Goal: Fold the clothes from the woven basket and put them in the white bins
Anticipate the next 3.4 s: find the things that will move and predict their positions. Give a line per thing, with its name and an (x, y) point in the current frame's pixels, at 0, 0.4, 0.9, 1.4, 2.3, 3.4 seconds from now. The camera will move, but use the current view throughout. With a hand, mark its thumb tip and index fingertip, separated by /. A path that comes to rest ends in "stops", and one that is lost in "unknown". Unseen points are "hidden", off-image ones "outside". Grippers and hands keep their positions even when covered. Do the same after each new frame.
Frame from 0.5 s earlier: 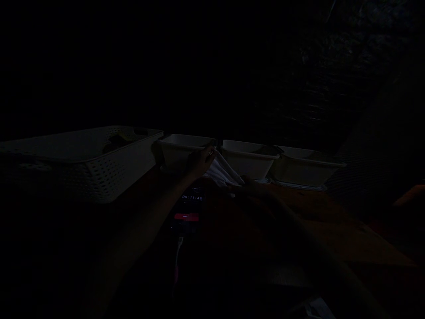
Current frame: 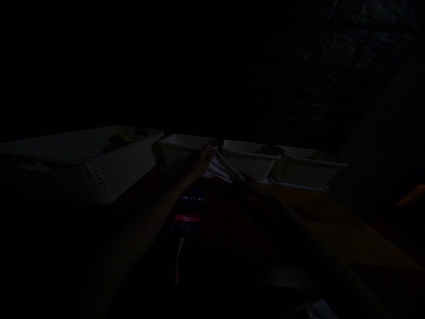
left hand: (216, 152)/(215, 151) (215, 151)/(214, 151) (204, 145)/(203, 146) (211, 150)/(211, 150) (226, 174)/(226, 172) (211, 169)/(216, 166)

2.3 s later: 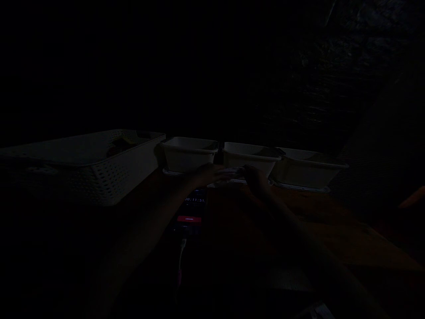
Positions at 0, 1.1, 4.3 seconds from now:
left hand: (228, 175)/(227, 174) (213, 171)/(218, 168) (215, 153)/(215, 154)
right hand: (241, 171)/(240, 175) (247, 169)/(245, 172) (256, 163)/(252, 171)

